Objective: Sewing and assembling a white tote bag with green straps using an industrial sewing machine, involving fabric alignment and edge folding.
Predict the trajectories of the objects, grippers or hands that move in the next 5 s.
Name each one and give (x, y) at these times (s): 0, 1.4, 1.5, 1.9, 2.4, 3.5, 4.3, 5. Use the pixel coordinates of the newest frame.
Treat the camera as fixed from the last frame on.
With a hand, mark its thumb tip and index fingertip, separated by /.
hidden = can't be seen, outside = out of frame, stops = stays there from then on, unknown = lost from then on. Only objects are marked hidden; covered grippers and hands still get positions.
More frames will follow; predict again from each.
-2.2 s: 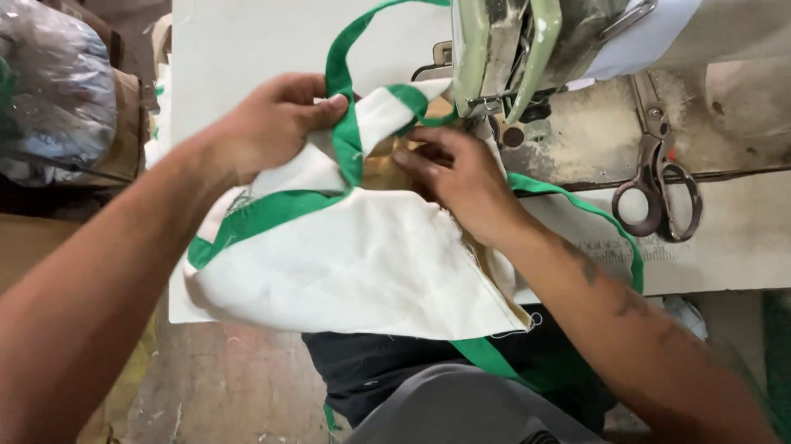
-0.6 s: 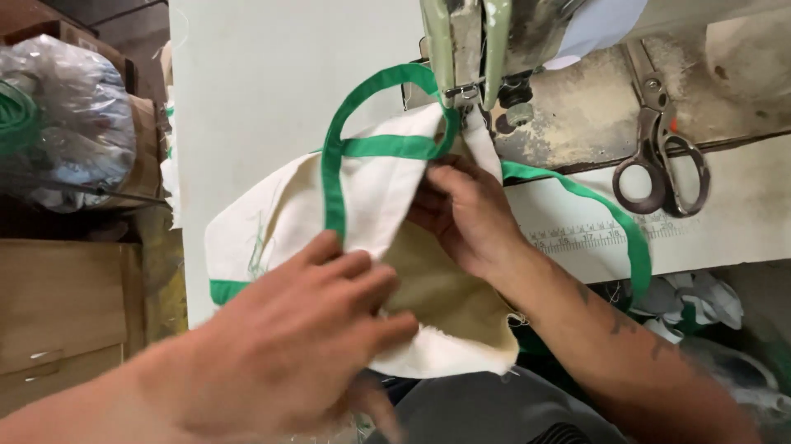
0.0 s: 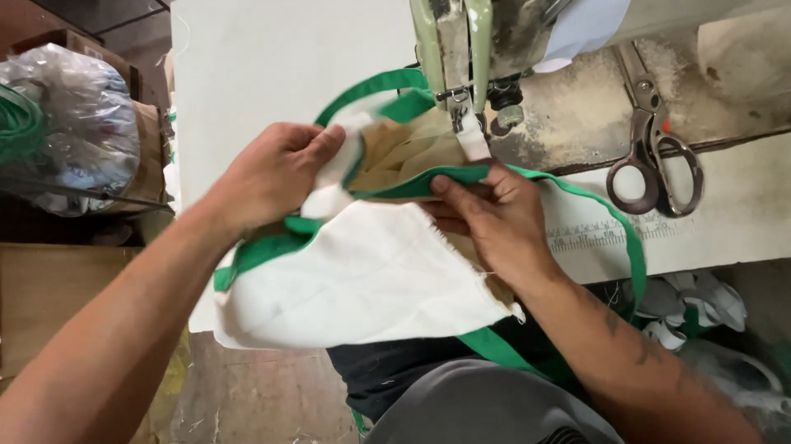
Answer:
white tote bag with green handles: (365, 241) (365, 246) (367, 247) (354, 228) (351, 240) (368, 245) (366, 234) (357, 240)
loose green fabric strap: (414, 186) (431, 229) (436, 231) (489, 215) (445, 196) (398, 143) (406, 111) (367, 149)
left hand: (338, 137)/(344, 169) (360, 185)/(373, 176) (364, 190)/(377, 182) (478, 228)/(467, 224) (403, 220)/(424, 198) (377, 159)/(391, 162) (398, 132)/(400, 130) (428, 228)/(427, 227)
right hand: (437, 181)/(443, 177) (501, 207)/(462, 196) (495, 202)/(469, 197) (504, 203)/(496, 187) (469, 229)/(499, 207) (493, 252)/(508, 241) (502, 255)/(490, 234) (486, 276)/(483, 251)

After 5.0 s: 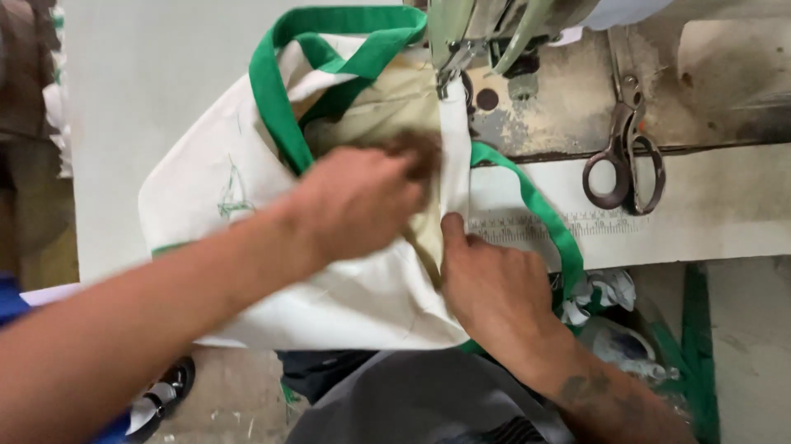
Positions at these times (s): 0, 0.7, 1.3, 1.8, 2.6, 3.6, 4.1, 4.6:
white tote bag with green handles: (315, 210) (314, 211) (307, 197) (310, 183) (313, 169) (317, 211) (341, 227) (320, 206)
left hand: (400, 204)/(398, 202) (436, 232)/(449, 165) (423, 205)/(429, 174) (431, 224)/(447, 162) (414, 81)/(403, 71) (409, 369)/(403, 363) (249, 330)/(199, 252) (441, 215)/(449, 195)
right hand: (458, 262)/(454, 234) (468, 216)/(479, 170) (458, 247)/(458, 248) (448, 190)/(456, 142) (439, 207)/(443, 142) (466, 268)/(474, 255) (474, 290)/(457, 286) (472, 300)/(505, 314)

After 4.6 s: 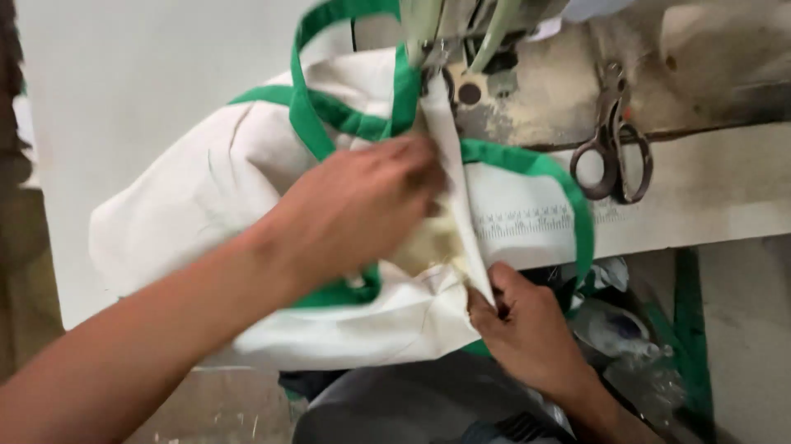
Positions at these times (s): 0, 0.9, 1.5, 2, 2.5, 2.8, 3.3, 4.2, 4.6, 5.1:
white tote bag with green handles: (303, 216) (289, 195) (294, 188) (278, 174) (284, 200) (288, 213) (299, 213) (264, 215) stops
loose green fabric strap: (302, 108) (302, 108) (302, 108) (302, 108) (302, 108) (302, 108) (304, 136) (447, 148) (433, 166) (429, 181)
left hand: (426, 218)/(433, 197) (412, 213)/(432, 155) (398, 86)/(401, 50) (367, 114)/(389, 87) (348, 111)/(282, 41) (298, 70)/(263, 96) (295, 74)/(313, 46) (429, 171)/(408, 144) (418, 185)/(398, 188) (438, 162)/(435, 173)
right hand: (465, 299)/(498, 312) (460, 295)/(458, 254) (429, 198)/(426, 139) (433, 203)/(429, 141) (434, 209)/(431, 152) (440, 205)/(434, 148) (321, 145)/(313, 132) (470, 140)/(445, 158) (485, 134)/(484, 107) (445, 158)/(450, 130)

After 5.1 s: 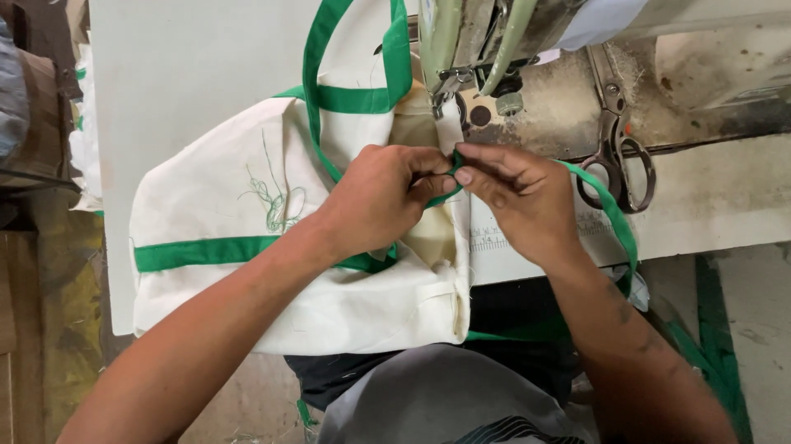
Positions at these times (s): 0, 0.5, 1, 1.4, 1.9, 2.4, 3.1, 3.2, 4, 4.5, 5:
loose green fabric strap: (445, 192) (453, 180) (454, 186) (457, 185) (415, 163) (447, 179) (443, 187) (445, 187) (434, 190) (430, 165) (446, 175)
left hand: (453, 175)/(450, 185) (447, 176)/(444, 178) (444, 177)/(444, 188) (446, 176)/(444, 186) (406, 176)/(399, 173) (435, 186)/(434, 185) (444, 189)/(443, 181) (444, 188)/(442, 179) (456, 206)/(445, 186) (423, 183)/(420, 179) (442, 192)/(427, 164)
right hand: (459, 171)/(463, 147) (474, 168)/(481, 136) (476, 183)/(466, 161) (478, 183)/(468, 162) (471, 166)/(479, 151) (457, 174)/(451, 174) (463, 176)/(454, 136) (471, 182)/(453, 138) (472, 178)/(466, 174) (474, 175)/(472, 152) (454, 177)/(454, 168)

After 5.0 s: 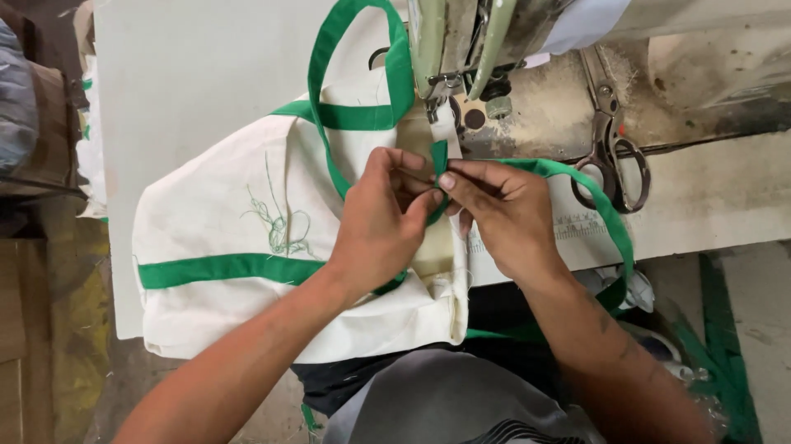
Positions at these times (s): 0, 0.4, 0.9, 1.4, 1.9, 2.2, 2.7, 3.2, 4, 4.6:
loose green fabric strap: (440, 179) (441, 204) (441, 193) (443, 194) (440, 197) (434, 199) (466, 158) (464, 171) (440, 182) (434, 170)
left hand: (436, 196)/(420, 168) (454, 170)/(437, 158) (446, 162)/(445, 158) (460, 174)/(457, 144) (445, 181)/(447, 166) (452, 178)/(451, 164) (454, 172)/(457, 159) (453, 184)/(448, 174) (443, 174)/(440, 161) (427, 194)/(414, 159)
right hand: (447, 180)/(448, 171) (450, 183)/(450, 175) (442, 195)/(459, 177) (456, 176)/(463, 169) (472, 164)/(481, 147) (471, 162)/(470, 150) (473, 158)/(470, 152) (468, 151)/(469, 143) (458, 161)/(451, 163) (454, 146)/(448, 135)

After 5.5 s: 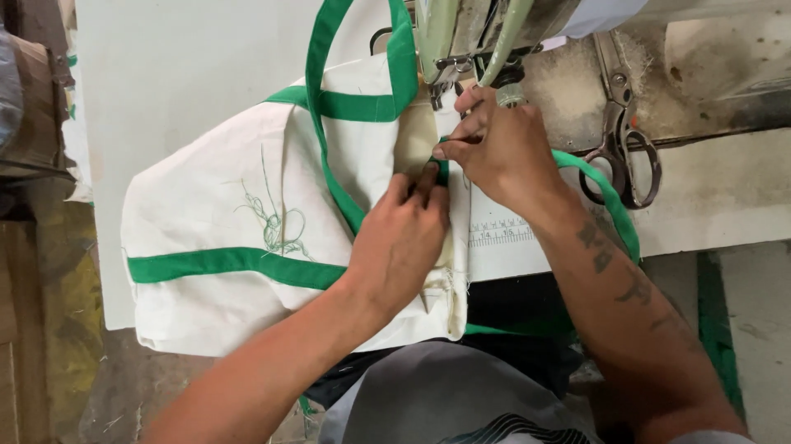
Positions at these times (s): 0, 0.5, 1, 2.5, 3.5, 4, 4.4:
loose green fabric strap: (442, 170) (443, 162) (441, 162) (442, 173) (450, 179) (453, 188) (458, 192)
left hand: (429, 211)/(432, 205) (431, 206)/(440, 180) (433, 212)/(443, 177) (432, 218)/(437, 177) (452, 224)/(446, 169) (451, 225)/(447, 162) (453, 225)/(449, 161)
right hand: (444, 146)/(457, 127) (474, 215)/(482, 209) (484, 201)/(490, 209) (439, 156)/(453, 153) (468, 236)/(477, 232) (474, 236)/(479, 226) (479, 228)/(483, 231)

